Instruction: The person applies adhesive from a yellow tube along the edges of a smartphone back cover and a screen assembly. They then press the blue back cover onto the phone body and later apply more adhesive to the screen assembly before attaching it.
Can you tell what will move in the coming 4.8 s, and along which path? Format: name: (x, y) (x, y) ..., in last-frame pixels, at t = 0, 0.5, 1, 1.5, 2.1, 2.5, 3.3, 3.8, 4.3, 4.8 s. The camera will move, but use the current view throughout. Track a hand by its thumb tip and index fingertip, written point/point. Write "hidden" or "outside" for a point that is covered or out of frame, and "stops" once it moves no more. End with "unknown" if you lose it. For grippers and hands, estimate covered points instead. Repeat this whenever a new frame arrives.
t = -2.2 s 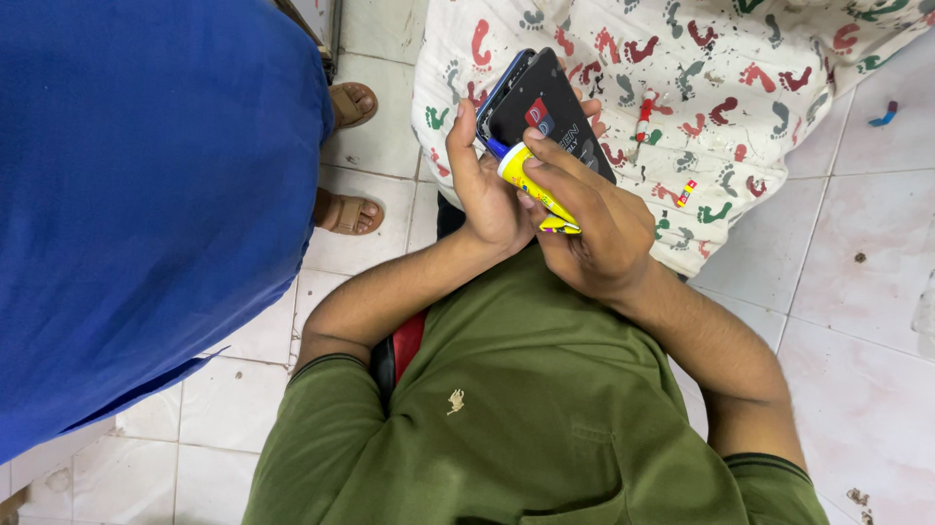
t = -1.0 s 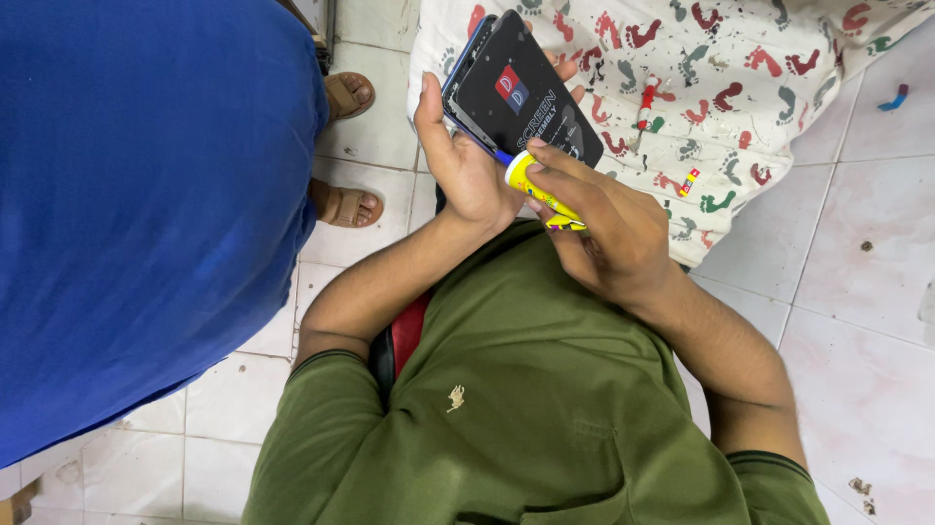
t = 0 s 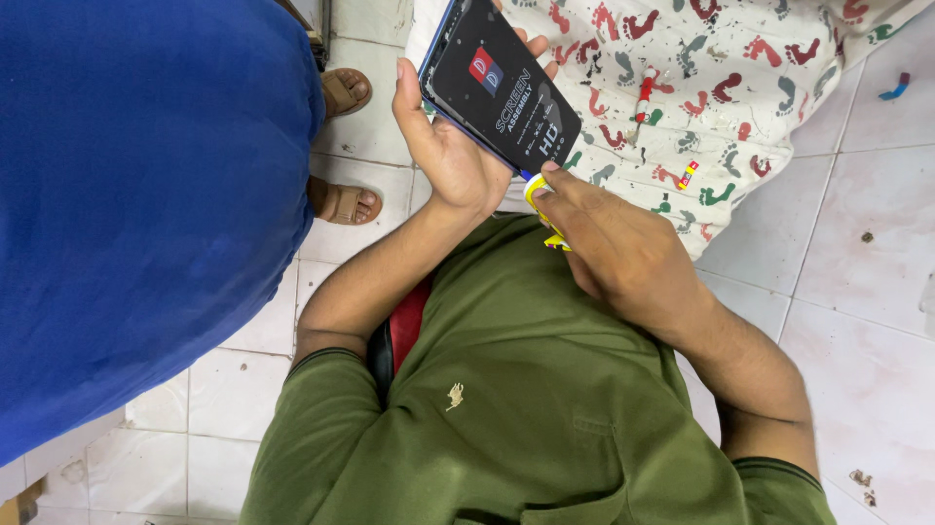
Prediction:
blue smartphone with black screen assembly: (501, 88) (492, 88) (491, 85) (562, 161) (552, 186) (553, 188) (552, 184) (565, 188) (575, 196) (562, 185)
yellow adhesive tube with blue nozzle: (544, 204) (554, 211) (562, 221) (749, 173) (669, 163) (661, 161) (664, 158) (725, 146) (838, 99) (698, 87)
left hand: (395, 72)/(493, 23) (382, 65)/(488, 28) (379, 57)/(487, 23) (470, 91)/(606, 103) (500, 101)/(600, 116) (501, 99)/(600, 115) (501, 95)/(597, 113) (498, 84)/(609, 118) (525, 109)/(625, 127) (506, 67)/(626, 129)
right hand: (572, 231)/(541, 191) (580, 234)/(552, 199) (593, 252)/(563, 208) (705, 183)/(776, 157) (649, 176)/(690, 141) (636, 171)/(668, 137) (642, 168)/(675, 143) (707, 164)/(762, 132) (775, 144)/(852, 85) (617, 135)/(674, 103)

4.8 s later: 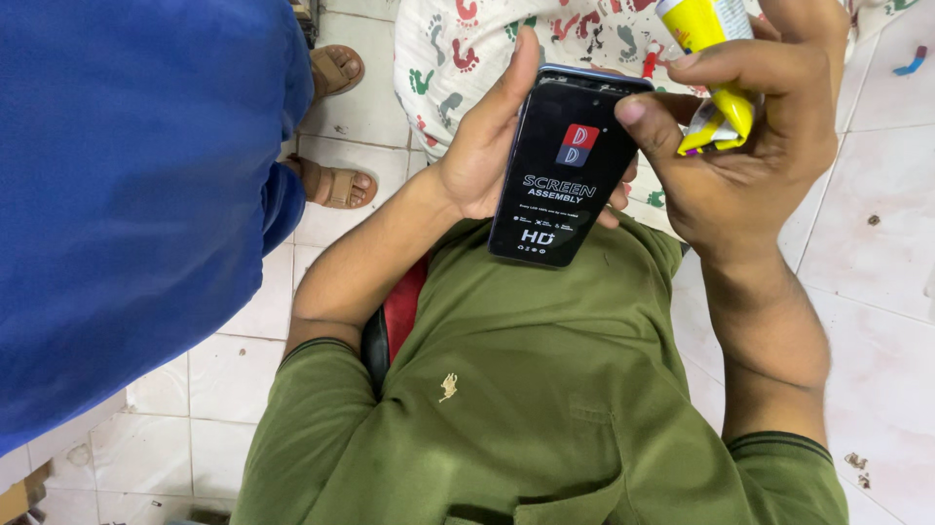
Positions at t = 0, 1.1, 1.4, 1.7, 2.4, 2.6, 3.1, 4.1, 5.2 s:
blue smartphone with black screen assembly: (567, 166) (572, 130) (580, 132) (571, 130) (566, 129) (567, 129) (550, 121) (561, 119) (576, 166)
yellow adhesive tube with blue nozzle: (716, 58) (665, 255) (584, 308) (578, 294) (558, 292) (555, 291) (578, 284) (672, 117) (672, 117)
left hand: (509, 38)/(635, 106) (525, 6)/(633, 79) (544, 19)/(638, 95) (530, 18)/(627, 79) (526, 19)/(624, 84) (526, 19)/(625, 84) (509, 11)/(607, 76) (463, 34)/(608, 47) (600, 274)/(659, 180)
right hand: (627, 113)/(689, 76) (639, 246)/(679, 227) (581, 322)/(588, 306) (580, 314)/(576, 296) (551, 292)/(557, 286) (547, 294)/(552, 285) (577, 293)/(574, 275) (617, 191)/(625, 127) (633, 254)/(704, 204)

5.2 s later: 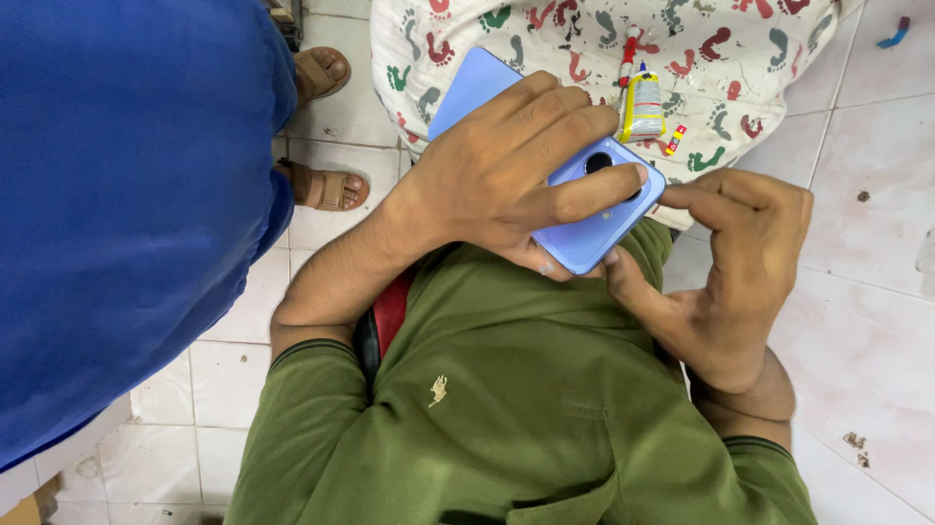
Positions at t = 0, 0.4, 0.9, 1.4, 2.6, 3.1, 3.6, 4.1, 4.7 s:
blue smartphone with black screen assembly: (544, 160) (533, 156) (530, 152) (535, 145) (475, 82) (479, 90) (497, 110) (504, 111) (517, 105)
left hand: (578, 269)/(626, 171) (560, 249)/(630, 162) (576, 248)/(622, 136) (585, 235)/(613, 130) (329, 26)/(501, 28) (334, 33)/(512, 31) (347, 58)/(520, 42) (365, 63)/(543, 43) (402, 39)/(495, 9)
right hand: (612, 246)/(678, 192) (593, 224)/(737, 127) (622, 208)/(709, 148) (601, 205)/(637, 173) (650, 84)/(697, 35) (619, 154)/(622, 103) (564, 207)/(565, 170) (568, 209)/(571, 165) (579, 206)/(592, 160)

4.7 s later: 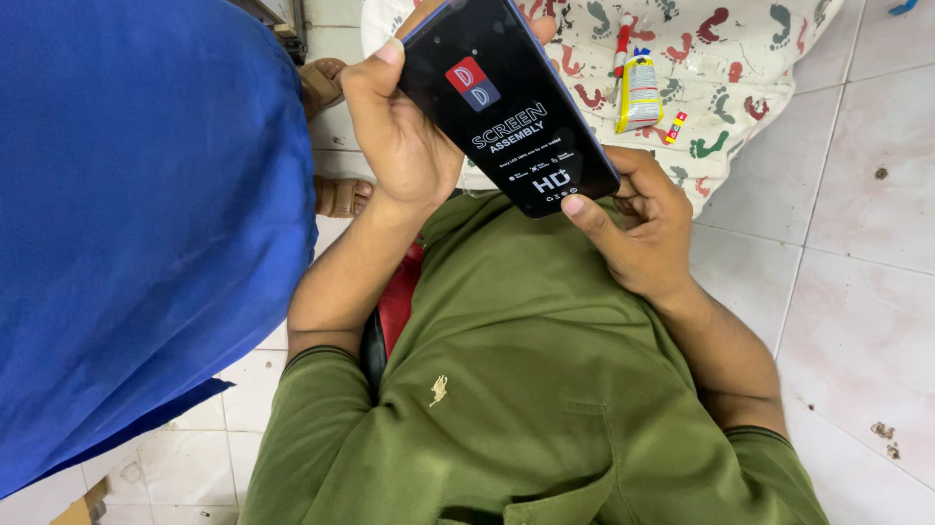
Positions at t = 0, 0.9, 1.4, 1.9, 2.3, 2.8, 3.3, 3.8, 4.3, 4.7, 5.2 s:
blue smartphone with black screen assembly: (504, 105) (531, 152) (537, 172) (547, 161) (520, 121) (518, 125) (514, 144) (511, 137) (518, 127) (511, 130) (612, 226)
left hand: (383, 48)/(473, 12) (491, 139)/(513, 102) (518, 175)/(546, 144) (544, 189)/(574, 123) (491, 123)/(516, 76) (486, 112)/(512, 69) (490, 152)/(513, 108) (488, 144)/(513, 101) (484, 112)/(511, 70) (493, 135)/(527, 95) (592, 235)/(608, 201)
right hand: (574, 201)/(586, 155) (595, 223)/(635, 195) (591, 221)/(626, 197) (604, 202)/(639, 173) (685, 223)/(650, 176) (642, 224)/(642, 179) (635, 228)/(655, 190) (609, 243)/(672, 200) (611, 242)/(686, 212) (619, 217)/(692, 180) (597, 243)/(634, 186)

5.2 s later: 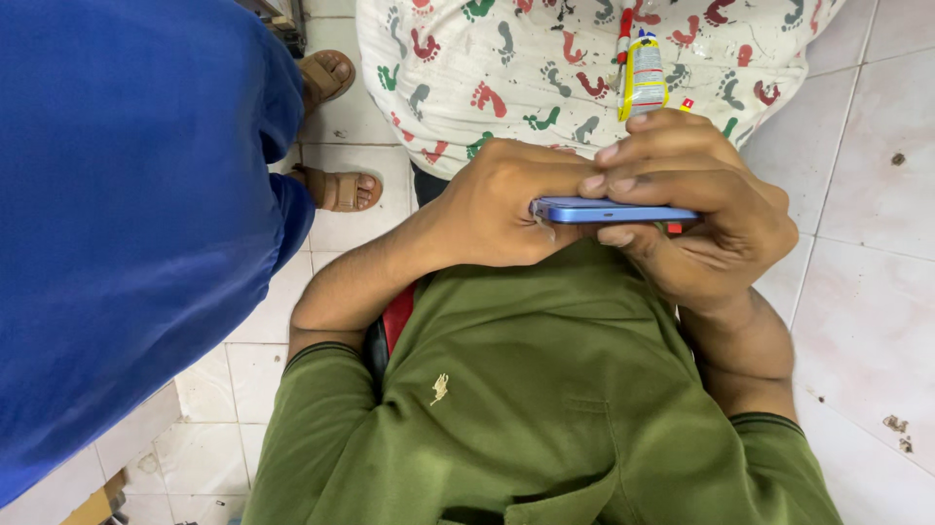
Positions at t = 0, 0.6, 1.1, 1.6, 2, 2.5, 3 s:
blue smartphone with black screen assembly: (614, 211) (645, 179) (597, 153) (551, 142) (563, 140) (582, 129) (574, 127)
left hand: (593, 222)/(610, 186) (593, 196)/(612, 162) (575, 173)/(593, 143) (577, 158)/(593, 128) (576, 167)/(584, 148) (594, 177)/(604, 154) (578, 189)/(609, 170)
right hand: (597, 230)/(637, 169) (666, 197)/(718, 152) (615, 168)/(640, 153) (655, 145)/(663, 145) (614, 174)/(641, 167) (681, 228)/(698, 209) (626, 275)/(656, 264)

